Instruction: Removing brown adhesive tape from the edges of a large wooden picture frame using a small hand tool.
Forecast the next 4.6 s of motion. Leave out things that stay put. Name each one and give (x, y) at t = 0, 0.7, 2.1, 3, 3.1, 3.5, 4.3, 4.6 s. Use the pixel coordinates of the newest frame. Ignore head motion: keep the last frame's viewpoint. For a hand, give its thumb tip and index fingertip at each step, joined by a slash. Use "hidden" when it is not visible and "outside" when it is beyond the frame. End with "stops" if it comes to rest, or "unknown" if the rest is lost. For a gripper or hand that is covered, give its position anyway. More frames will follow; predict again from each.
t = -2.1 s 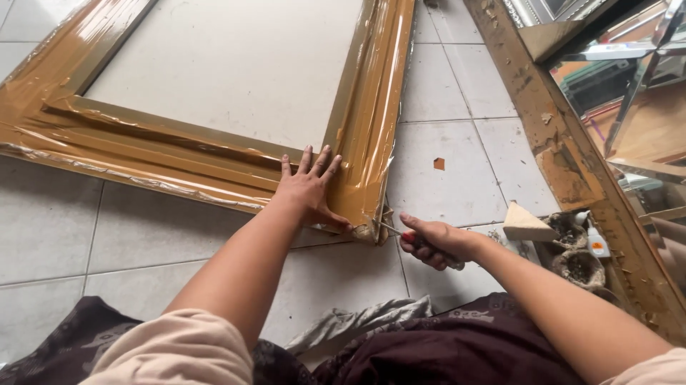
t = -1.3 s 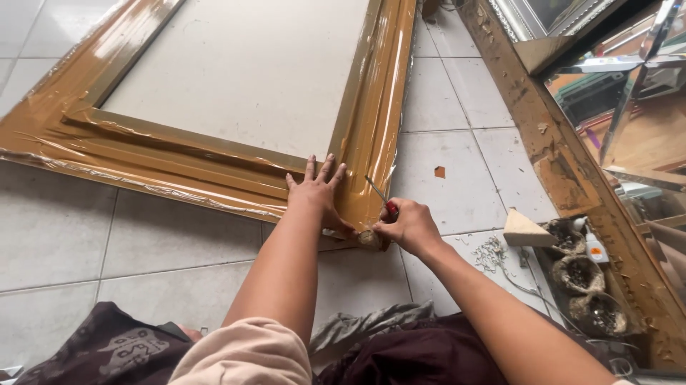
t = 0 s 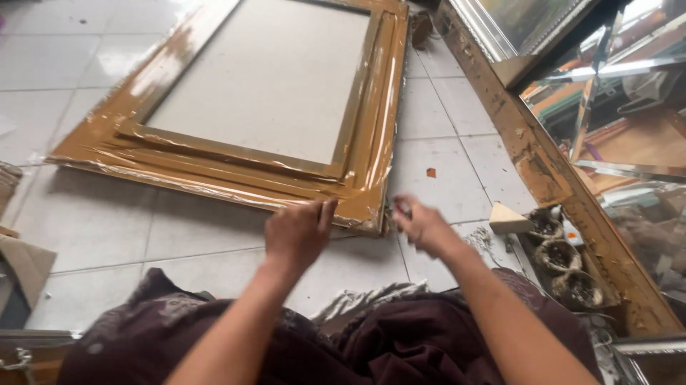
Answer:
red-handled screwdriver: (403, 209) (389, 231) (388, 216) (375, 221) (384, 219) (383, 218) (372, 209) (374, 223)
left hand: (336, 208)/(326, 223) (321, 258)/(320, 216) (301, 246)/(317, 214) (304, 243)/(318, 215) stops
right hand: (393, 217)/(392, 198) (399, 239)/(384, 227) (385, 208)/(396, 234) (375, 214)/(386, 229) (384, 213)/(396, 230) (380, 212)/(394, 233) (358, 211)/(367, 217) (374, 221)/(376, 223)

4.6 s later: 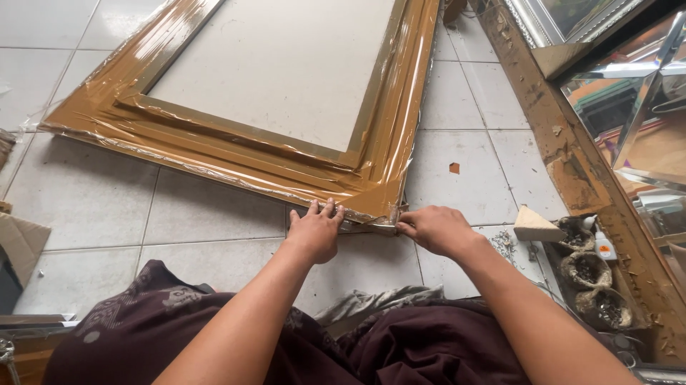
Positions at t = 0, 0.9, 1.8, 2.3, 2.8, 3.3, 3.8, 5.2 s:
red-handled screwdriver: (401, 226) (411, 216) (404, 223) (400, 219) (402, 219) (398, 225) (394, 222) (376, 214)
left hand: (324, 240)/(340, 210) (326, 239)/(341, 209) (329, 240)/(354, 188) (318, 230)/(336, 198) stops
right hand: (402, 224)/(403, 225) (415, 215)/(419, 216) (423, 221)/(410, 221) (404, 217)/(404, 219) (415, 221)/(404, 215) (395, 226)/(403, 232) (389, 221)/(397, 236) (369, 221)/(379, 225)

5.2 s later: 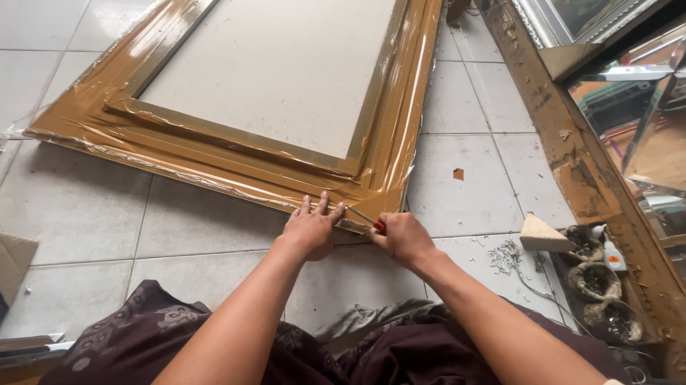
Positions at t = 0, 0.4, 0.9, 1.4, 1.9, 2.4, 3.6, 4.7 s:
red-handled screwdriver: (377, 225) (469, 216) (518, 240) (424, 216) (420, 223) (515, 222) (432, 212) (417, 242)
brown cardboard corner protector: (362, 235) (362, 235) (362, 235) (383, 254) (403, 242) (525, 162) (537, 169) (537, 169)
large brown-taped picture frame: (270, 70) (270, 70) (250, 64) (263, 56) (266, 67) (273, 63) stops
left hand: (327, 244)/(339, 207) (334, 246)/(345, 208) (352, 246)/(363, 228) (361, 276)/(366, 268) (357, 245)/(366, 222) (361, 256)/(380, 233) (355, 258)/(387, 230) (356, 255)/(379, 220)
right hand: (370, 232)/(381, 236) (455, 234)/(466, 241) (502, 253)/(512, 254) (412, 218)/(422, 217) (403, 236)/(415, 242) (536, 176)/(529, 191) (425, 225)/(431, 209) (425, 260)/(414, 248)

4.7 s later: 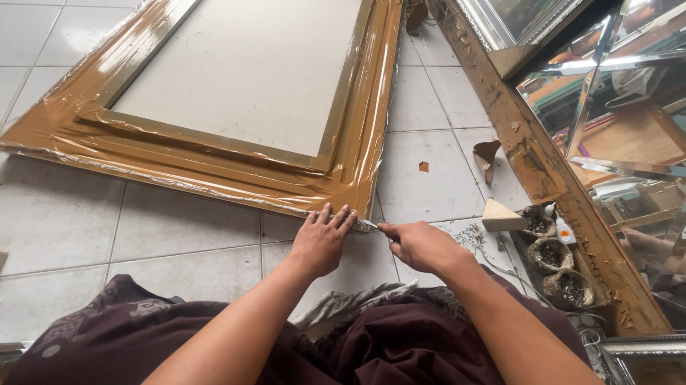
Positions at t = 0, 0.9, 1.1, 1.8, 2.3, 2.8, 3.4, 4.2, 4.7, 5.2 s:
red-handled screwdriver: (386, 231) (382, 232) (383, 232) (382, 232) (378, 237) (388, 245) (386, 233) (371, 211) (375, 214) (375, 208)
right hand: (393, 247)/(384, 237) (394, 248)/(382, 235) (393, 249)/(384, 234) (393, 249)/(383, 235) (380, 257)/(377, 236) (373, 220)/(389, 257) (378, 242)/(389, 246) (366, 219)/(373, 223) (367, 222)/(371, 227) (365, 213)/(370, 219)

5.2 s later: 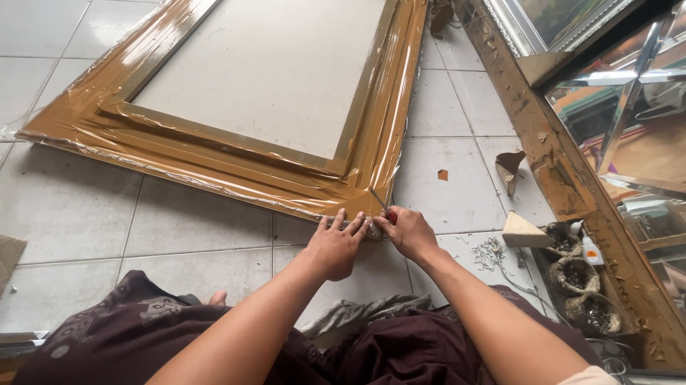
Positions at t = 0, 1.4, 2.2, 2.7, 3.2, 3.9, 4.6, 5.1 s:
red-handled screwdriver: (390, 215) (444, 180) (392, 218) (404, 222) (404, 221) (409, 226) (406, 237) (410, 238)
left hand: (342, 262)/(365, 222) (343, 259)/(367, 222) (362, 243)/(380, 228) (350, 245)/(369, 219) (352, 249)/(366, 243) (357, 250)/(371, 241) (355, 247)/(368, 245) (330, 240)/(338, 205)
right hand: (380, 220)/(385, 226) (427, 181)/(428, 184) (370, 235)/(384, 226) (398, 240)/(396, 237) (384, 227)/(393, 233) (408, 232)/(404, 225) (414, 241)/(406, 237) (409, 235)/(404, 241)

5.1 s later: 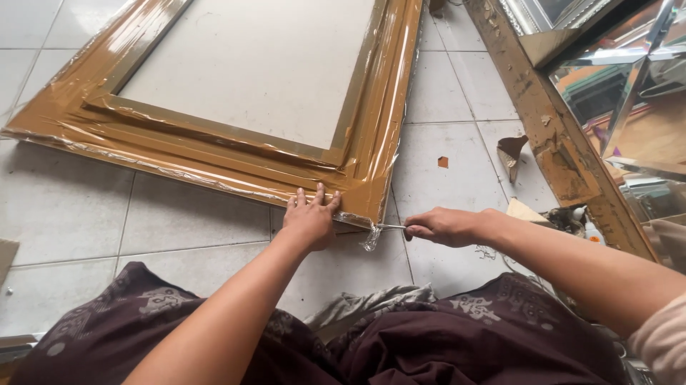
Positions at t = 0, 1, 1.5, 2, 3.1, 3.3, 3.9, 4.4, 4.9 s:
red-handled screwdriver: (411, 229) (424, 185) (398, 207) (391, 205) (384, 210) (383, 207) (397, 206) (396, 211) (384, 217)
left hand: (328, 232)/(336, 196) (326, 225)/(340, 193) (382, 235)/(362, 233) (357, 239)/(354, 240) (351, 232)/(350, 197) (340, 237)/(344, 196) (336, 244)/(345, 197) stops
right hand: (409, 225)/(404, 231) (402, 187)/(408, 190) (380, 221)/(386, 218) (379, 225)/(384, 219) (379, 228)/(380, 217) (375, 220)/(375, 213) (379, 227)/(386, 218) (378, 226)/(382, 215) (376, 235)/(378, 224)

